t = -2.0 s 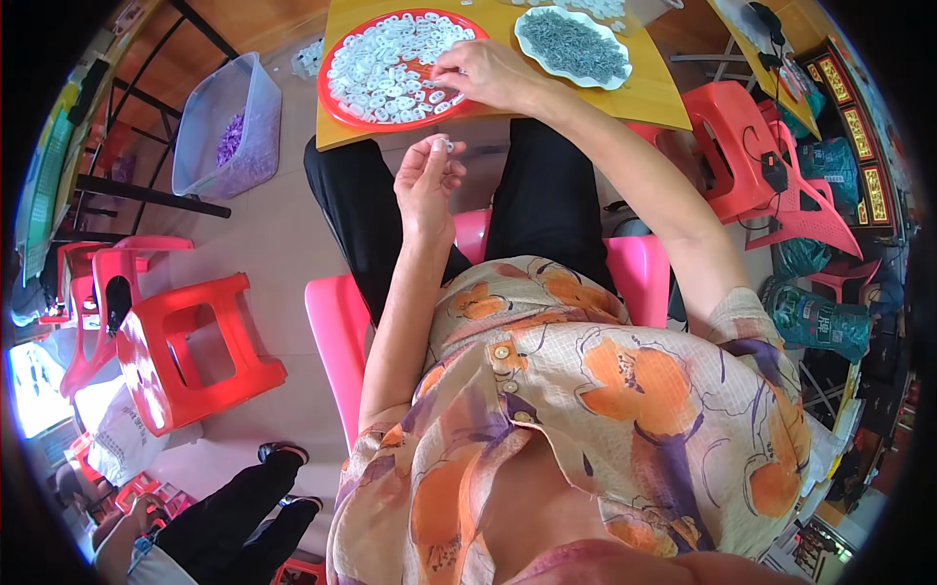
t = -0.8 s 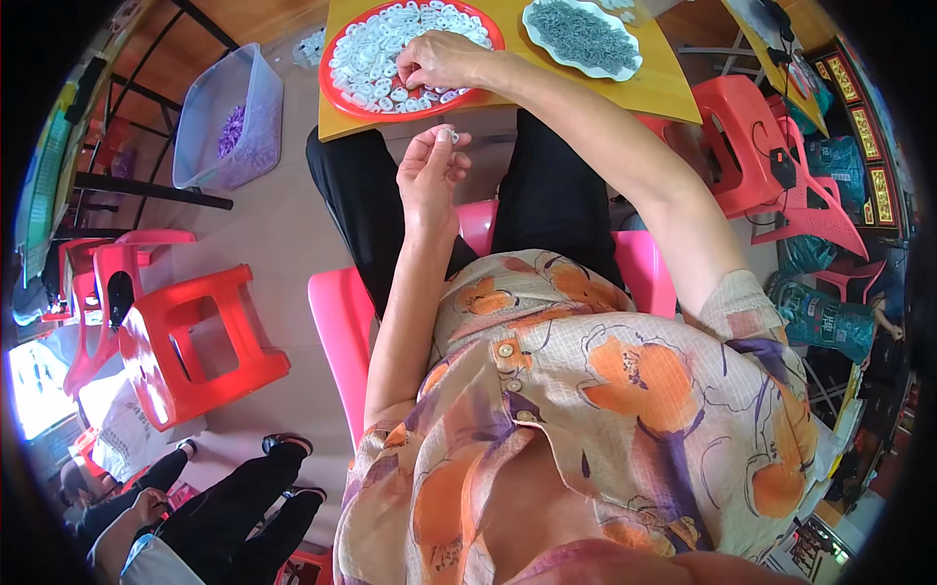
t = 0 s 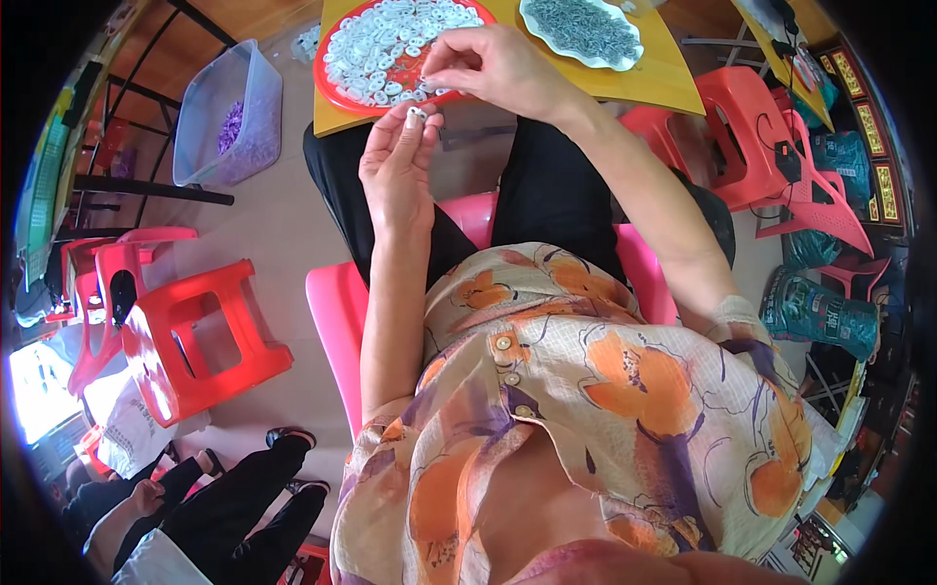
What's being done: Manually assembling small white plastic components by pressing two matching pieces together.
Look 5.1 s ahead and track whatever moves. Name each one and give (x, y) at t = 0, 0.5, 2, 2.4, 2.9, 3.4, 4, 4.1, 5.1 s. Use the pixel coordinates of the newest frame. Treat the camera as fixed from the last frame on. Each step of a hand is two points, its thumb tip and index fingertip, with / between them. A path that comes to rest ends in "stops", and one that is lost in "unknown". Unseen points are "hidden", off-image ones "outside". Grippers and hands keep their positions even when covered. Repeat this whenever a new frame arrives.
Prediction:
small white plastic base piece: (417, 113) (429, 114) (440, 115) (440, 114) (443, 115) (445, 117) (452, 126) (453, 127) (442, 120)
tiny grey pin: (423, 80) (440, 108) (446, 107) (448, 109) (451, 109) (452, 111) hidden hidden hidden
left hand: (411, 129)/(409, 116) (418, 131)/(416, 116) (432, 132)/(426, 117) (430, 129)/(426, 116) (431, 129)/(428, 117) (438, 130)/(433, 121) (448, 140)/(444, 132) (448, 139)/(443, 131) (439, 134)/(436, 130)
right hand: (434, 93)/(436, 87) (449, 115)/(433, 95) (455, 114)/(450, 103) (459, 115)/(453, 103) (460, 115)/(451, 97) (461, 119)/(450, 97) (456, 129)/(469, 105) (458, 128)/(472, 106) (457, 127)/(459, 120)

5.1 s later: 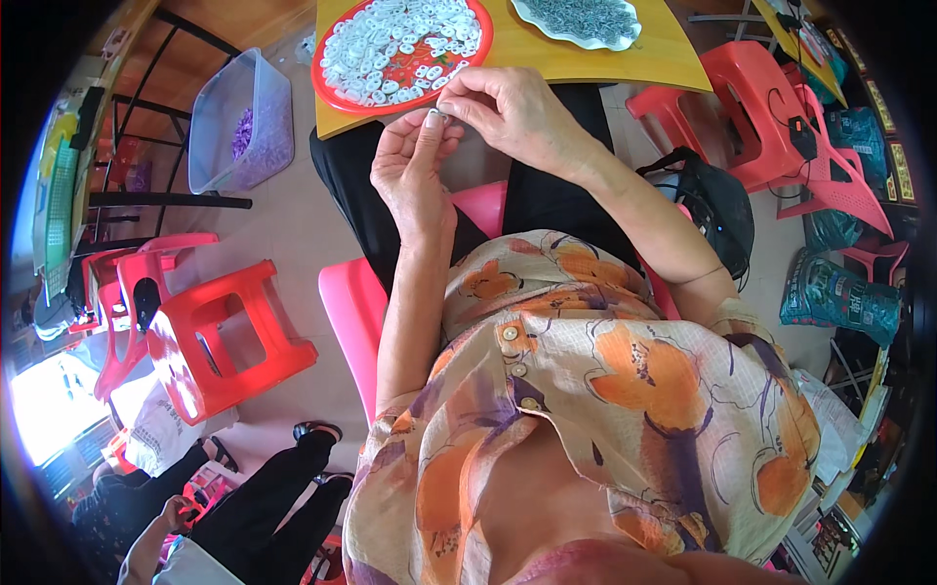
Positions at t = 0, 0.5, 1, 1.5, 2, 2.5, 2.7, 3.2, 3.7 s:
small white plastic base piece: (435, 114) (423, 119) (406, 111) (411, 111) (384, 111) (399, 118) (409, 118) (412, 121) (424, 120)
small white plastic cap piece: hidden hidden hidden hidden (419, 82) (438, 103) (441, 100) (448, 87) (450, 81)
tiny grey pin: hidden hidden hidden hidden (384, 102) (401, 109) (413, 108) (415, 114) (426, 112)
left hand: (433, 129)/(430, 125) (421, 134)/(421, 133) (398, 126)/(396, 123) (404, 127)/(401, 124) (377, 130)/(369, 123) (380, 140)/(376, 130) (395, 138)/(389, 128) (395, 139)/(391, 130) (409, 137)/(403, 127)
right hand: (449, 120)/(452, 113) (436, 128)/(437, 122) (445, 66)/(441, 58) (440, 81)/(440, 72) (431, 93)/(415, 85) (453, 116)/(427, 105) (453, 110)/(431, 96) (457, 94)/(433, 84) (462, 86)/(432, 77)

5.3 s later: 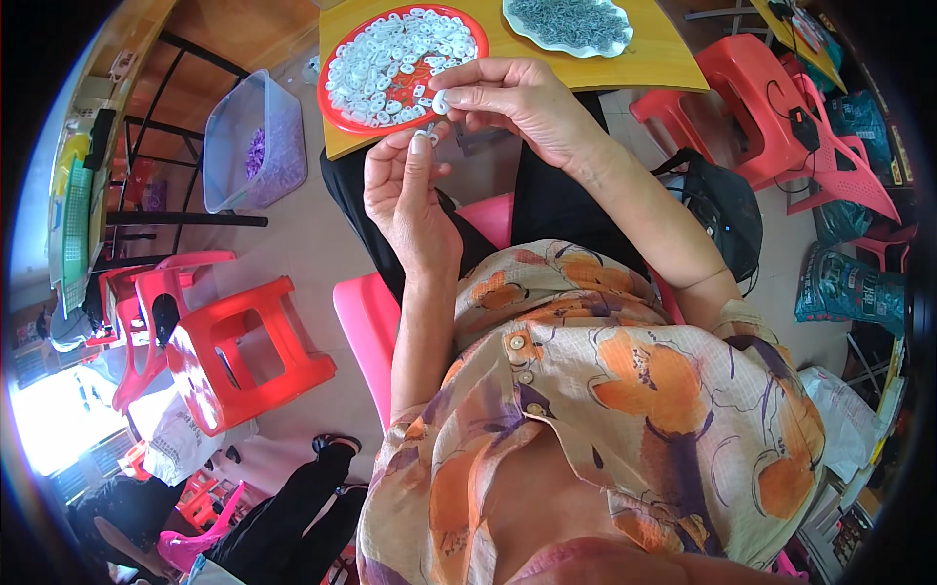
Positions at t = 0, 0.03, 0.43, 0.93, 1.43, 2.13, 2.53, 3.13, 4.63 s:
small white plastic cap piece: (441, 101) (441, 102) (441, 102) (438, 108) (431, 111) (431, 110) (432, 117) (431, 119) (420, 118)
right hand: (451, 109)/(434, 98) (450, 109)/(434, 99) (449, 110)/(433, 100) (447, 116)/(430, 106) (446, 119)/(428, 108) (445, 118)/(429, 107) (444, 125)/(427, 114) stops

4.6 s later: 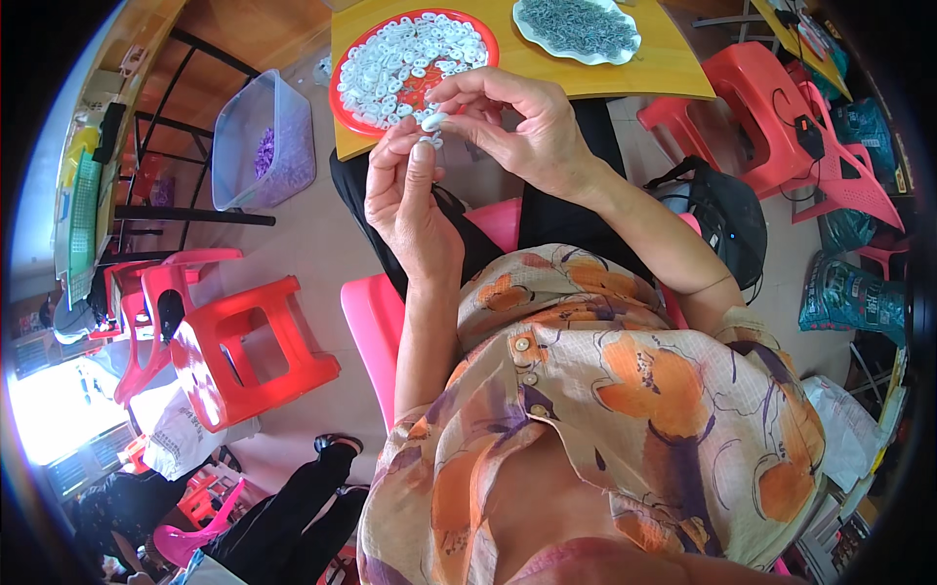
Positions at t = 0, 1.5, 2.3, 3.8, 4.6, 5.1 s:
small white plastic cap piece: (432, 121) (436, 131) (435, 133) (427, 133) (445, 128) (451, 129)
left hand: (417, 159)/(412, 149) (424, 153)/(422, 147) (421, 154)/(417, 148) (410, 152)/(410, 146) (431, 154)/(433, 145) (435, 153)/(438, 147)
right hand: (453, 134)/(437, 112) (449, 144)/(440, 131) (448, 149)/(436, 136) (445, 142)/(429, 134) (459, 133)/(436, 128) (466, 137)/(451, 126)

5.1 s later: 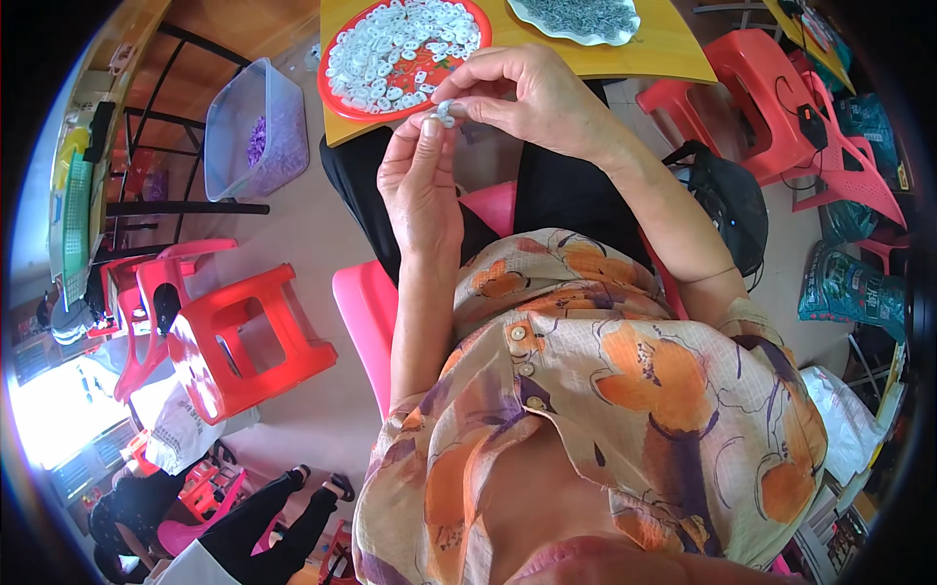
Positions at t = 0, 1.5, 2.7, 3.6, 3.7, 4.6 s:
small white plastic base piece: (442, 121) (427, 128) (430, 131) (429, 127) (428, 125) (450, 151)
small white plastic cap piece: (444, 110) (429, 97) (435, 105) (431, 116) (431, 116) (454, 140)
left hand: (426, 135)/(430, 129) (412, 136)/(410, 133) (420, 140)/(399, 136) (418, 143)/(392, 138) (420, 142)/(392, 136) (455, 178)/(459, 128)
right hand: (459, 118)/(443, 107) (446, 115)/(437, 118) (454, 113)/(452, 132) (449, 138)/(447, 135) (454, 140)/(455, 126) (477, 160)/(450, 155)

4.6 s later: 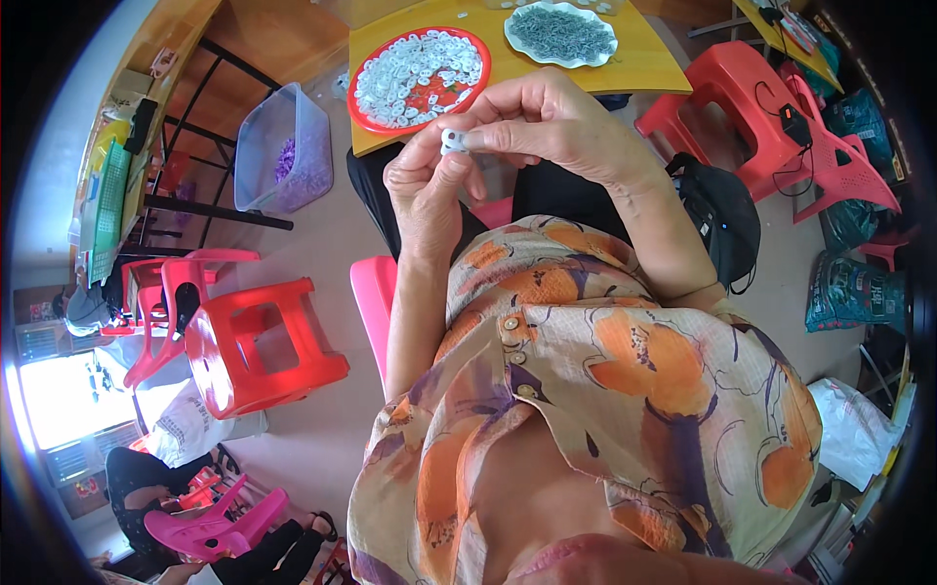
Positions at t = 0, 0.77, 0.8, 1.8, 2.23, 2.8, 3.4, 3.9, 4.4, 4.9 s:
small white plastic base piece: (451, 148) (443, 152) (444, 152) (439, 159) (441, 156) (419, 143) (470, 130) hidden hidden hidden
small white plastic cap piece: (454, 139) (442, 142) (442, 142) (438, 151) (440, 147) (419, 139) (469, 124) hidden hidden hidden
left hand: (454, 170)/(461, 132) (413, 169)/(443, 138) (414, 168)/(445, 138) (393, 172)/(442, 139) (400, 165)/(454, 140) (383, 162)/(423, 133) (446, 169)/(463, 171) (502, 209)/(506, 207) (503, 228)/(512, 225) (471, 219)/(481, 212)
right hand: (471, 153)/(451, 152) (456, 177)/(467, 161) (455, 179)/(465, 161) (442, 189)/(446, 159) (445, 182)/(445, 151) (435, 170)/(422, 146) (480, 132)/(492, 145) (406, 110)/(429, 119) (515, 78)/(516, 76) (519, 91)/(512, 91)

